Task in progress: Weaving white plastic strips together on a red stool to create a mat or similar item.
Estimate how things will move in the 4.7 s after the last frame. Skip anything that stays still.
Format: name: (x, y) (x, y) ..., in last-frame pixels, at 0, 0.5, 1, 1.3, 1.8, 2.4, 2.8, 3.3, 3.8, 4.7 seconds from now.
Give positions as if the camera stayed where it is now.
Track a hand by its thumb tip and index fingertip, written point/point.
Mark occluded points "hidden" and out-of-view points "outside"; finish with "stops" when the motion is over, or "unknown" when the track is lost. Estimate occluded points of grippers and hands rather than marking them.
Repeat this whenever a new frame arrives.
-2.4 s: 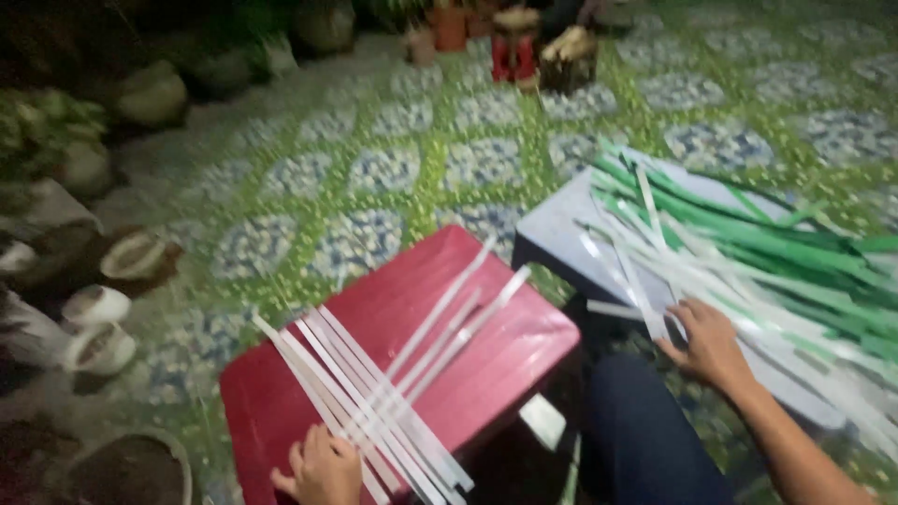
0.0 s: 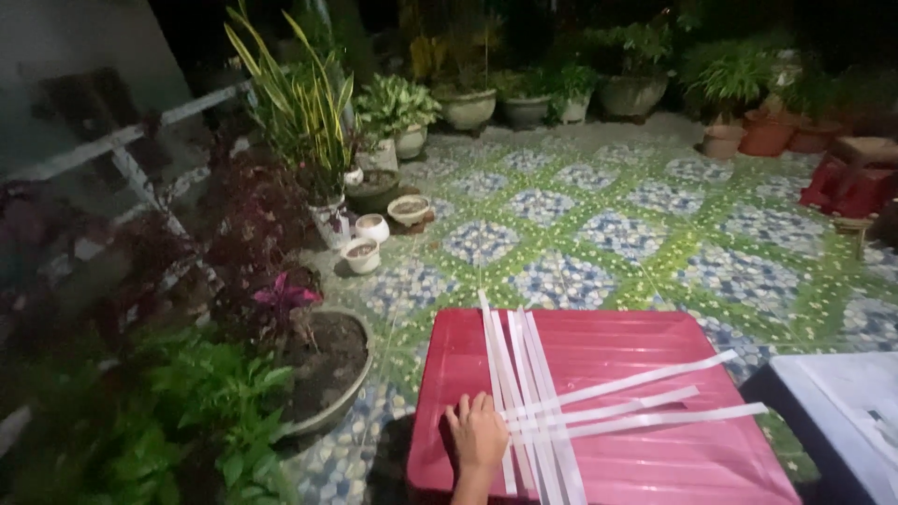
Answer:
white plastic strip: hidden hidden (895, 427) (734, 409) (596, 379) (674, 387) (761, 453) (713, 450) (706, 455) (690, 486)
left hand: (490, 415)/(489, 401) (489, 411)/(491, 401) (488, 410)/(491, 400) (489, 405)/(492, 395) (535, 385)/(538, 352) (554, 422)/(551, 397) stops

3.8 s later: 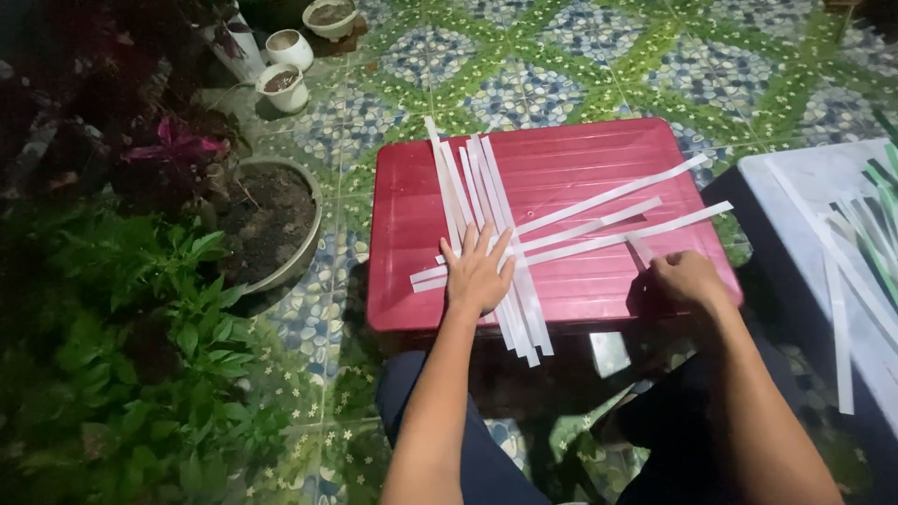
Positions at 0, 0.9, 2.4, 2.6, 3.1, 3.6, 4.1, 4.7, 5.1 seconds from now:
white plastic strip: (659, 271) (642, 302) (635, 281) (633, 286) (625, 311) (586, 276) (568, 286) (558, 274) (532, 277)
right hand: (647, 267)/(658, 272) (629, 282)/(627, 317) (601, 240)/(617, 247) (608, 280)/(638, 255) (623, 331)/(634, 308) (582, 282)/(587, 264) (568, 304)/(577, 280) (564, 309)/(555, 279) (531, 289)/(523, 264)

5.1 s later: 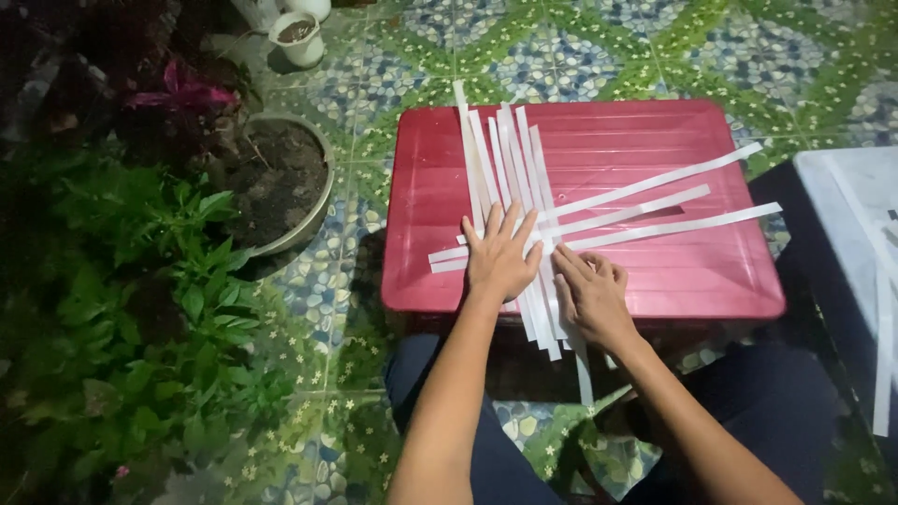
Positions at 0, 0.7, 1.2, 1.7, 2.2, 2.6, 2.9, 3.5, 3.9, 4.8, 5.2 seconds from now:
woven lattice of white plastic strips: (522, 237) (522, 237) (522, 237) (535, 226) (539, 220) (539, 219) (541, 218) (540, 217) (539, 218) (534, 226) (530, 225)
white plastic strip: (560, 267) (563, 250) (559, 228) (563, 226) (566, 216) (566, 214) (569, 213) (568, 213) (566, 214) (564, 218) (563, 210)
left hand: (541, 245)/(535, 212) (539, 243)/(534, 210) (542, 240)/(539, 207) (548, 237)/(548, 204) (551, 229)/(552, 197) (553, 228)/(552, 195) (551, 233)/(537, 186) (531, 219)/(537, 202) (531, 216)/(534, 207) (489, 238)/(488, 200) (486, 272)/(482, 238)
right hand: (558, 279)/(552, 252) (575, 293)/(563, 266) (563, 264)/(558, 244) (561, 271)/(562, 232) (561, 265)/(561, 223) (559, 251)/(561, 214) (549, 235)/(565, 198) (553, 229)/(565, 195) (550, 227)/(552, 203) (531, 232)/(530, 201) (497, 274)/(494, 233)

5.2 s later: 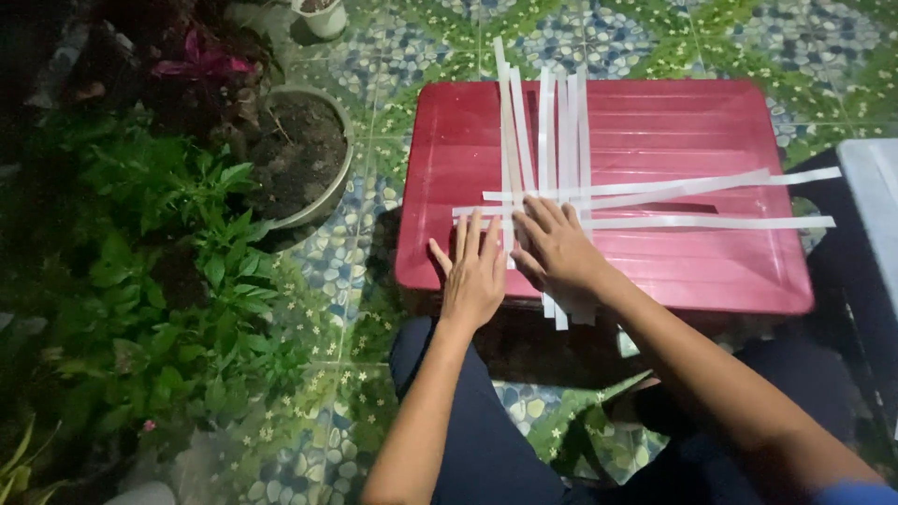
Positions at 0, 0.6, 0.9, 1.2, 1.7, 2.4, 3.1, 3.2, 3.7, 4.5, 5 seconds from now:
left hand: (502, 255)/(500, 220) (509, 216)/(505, 186) (537, 234)/(525, 186) (539, 232)/(523, 190) (540, 231)/(523, 188) (517, 224)/(498, 191) (513, 223)/(495, 191) (514, 225)/(500, 191) stops
right hand: (513, 257)/(512, 216) (540, 213)/(538, 192) (540, 211)/(542, 188) (542, 210)/(544, 188) (544, 214)/(546, 191) (534, 215)/(513, 186) (533, 216)/(503, 186) (532, 219)/(508, 182) (530, 231)/(522, 186) (539, 248)/(529, 184) (547, 250)/(537, 178)

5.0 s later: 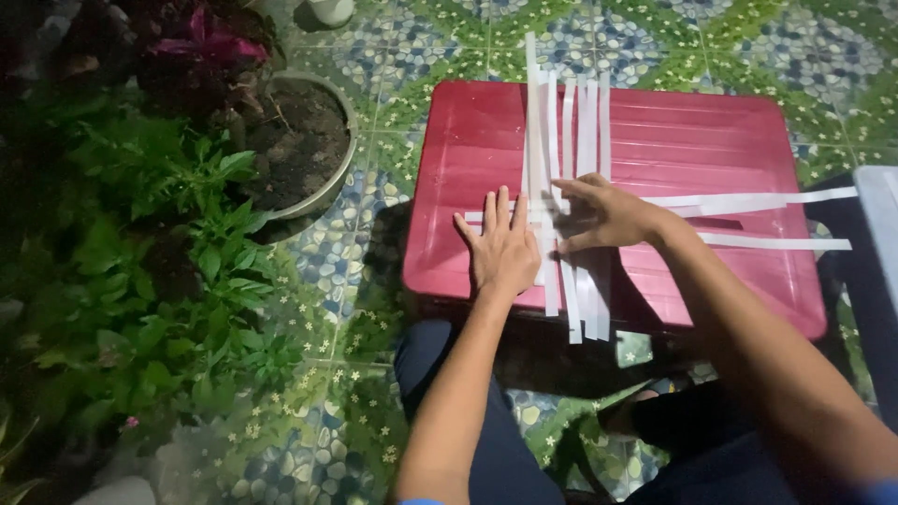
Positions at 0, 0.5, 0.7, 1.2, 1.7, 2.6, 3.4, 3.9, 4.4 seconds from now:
left hand: (526, 234)/(524, 195) (526, 233)/(523, 195) (526, 233)/(524, 194) (526, 233)/(523, 195) (528, 230)/(524, 194) (529, 233)/(523, 195) (525, 231)/(522, 199) (525, 222)/(519, 219) (541, 208)/(525, 220)
right hand: (564, 259)/(556, 184) (564, 259)/(555, 194) (575, 255)/(569, 184) (578, 258)/(570, 187) (600, 259)/(594, 182) (615, 259)/(611, 199) (613, 238)/(605, 212) (614, 238)/(609, 218) (615, 241)/(611, 221)

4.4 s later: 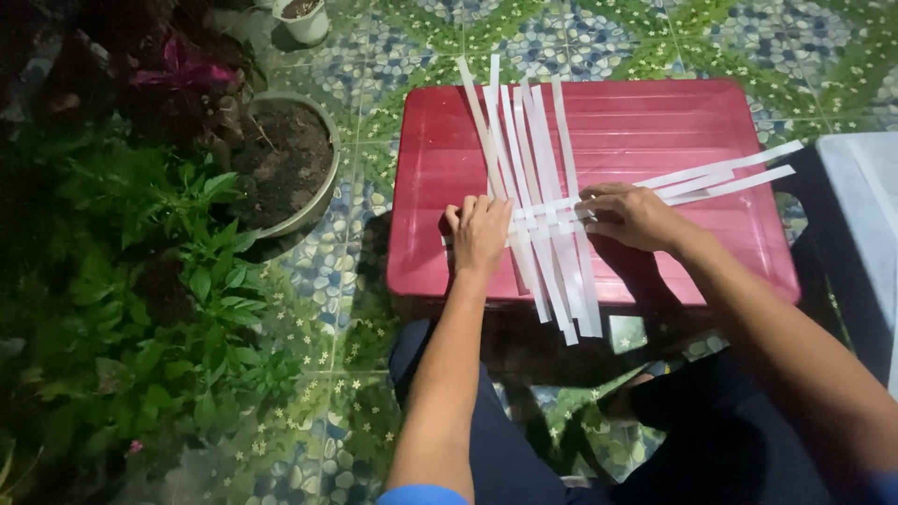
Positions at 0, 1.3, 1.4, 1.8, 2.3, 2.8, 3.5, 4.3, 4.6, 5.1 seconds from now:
left hand: (513, 204)/(500, 217) (471, 216)/(469, 211) (470, 217)/(468, 212) (470, 216)/(467, 210) (470, 216)/(468, 207) (470, 216)/(468, 207) (472, 217)/(469, 207) (488, 222)/(480, 197) stops
right hand: (586, 230)/(581, 211) (503, 302)/(483, 272) (498, 304)/(480, 266) (486, 316)/(483, 247) (502, 304)/(487, 282) (503, 311)/(492, 299) (501, 303)/(479, 222) (495, 302)/(486, 213) (496, 302)/(483, 210) (502, 291)/(493, 206)

